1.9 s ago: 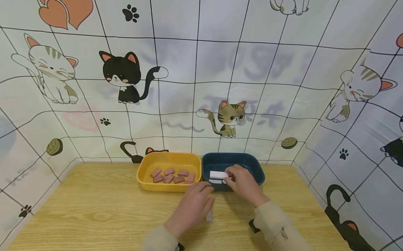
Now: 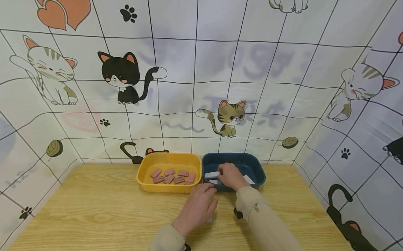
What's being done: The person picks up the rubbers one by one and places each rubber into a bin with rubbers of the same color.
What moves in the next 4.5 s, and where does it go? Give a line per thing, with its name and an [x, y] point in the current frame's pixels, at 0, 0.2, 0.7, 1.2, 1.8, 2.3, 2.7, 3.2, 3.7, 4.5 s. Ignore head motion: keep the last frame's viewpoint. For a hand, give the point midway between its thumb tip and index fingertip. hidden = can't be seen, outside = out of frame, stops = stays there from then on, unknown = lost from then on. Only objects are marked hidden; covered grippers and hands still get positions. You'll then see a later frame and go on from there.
left hand: [220, 195] [219, 195] [220, 197] [218, 197] [215, 195] [213, 195] [212, 197] [208, 199] [205, 203] [203, 215]
right hand: [221, 175] [220, 175] [220, 174] [220, 172] [222, 169] [223, 174] [222, 181] [219, 192] [217, 200] [212, 209]

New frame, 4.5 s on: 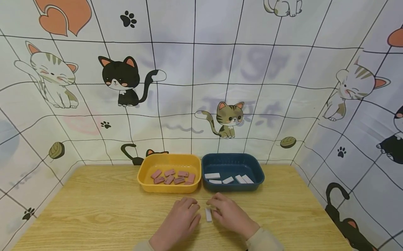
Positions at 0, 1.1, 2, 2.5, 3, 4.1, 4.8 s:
small white eraser: [208, 215] [209, 215] [211, 215] [214, 212] [219, 207] [226, 196] [229, 186]
left hand: [202, 214] [205, 228] [206, 225] [208, 221] [211, 212] [219, 201] [222, 196]
right hand: [211, 208] [211, 213] [218, 215] [220, 214] [225, 209] [232, 198] [235, 188]

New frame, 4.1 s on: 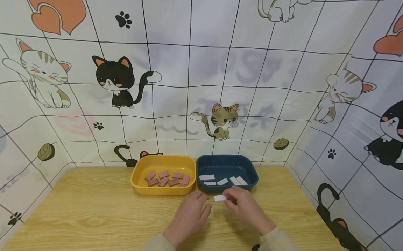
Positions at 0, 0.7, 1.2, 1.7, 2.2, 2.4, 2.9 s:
small white eraser: [220, 198] [224, 188] [226, 181] [227, 174] [224, 170] [222, 172] [221, 174]
left hand: [213, 203] [216, 198] [218, 195] [220, 191] [221, 189] stops
right hand: [226, 200] [230, 190] [232, 183] [233, 177] [230, 172] [228, 173] [227, 174]

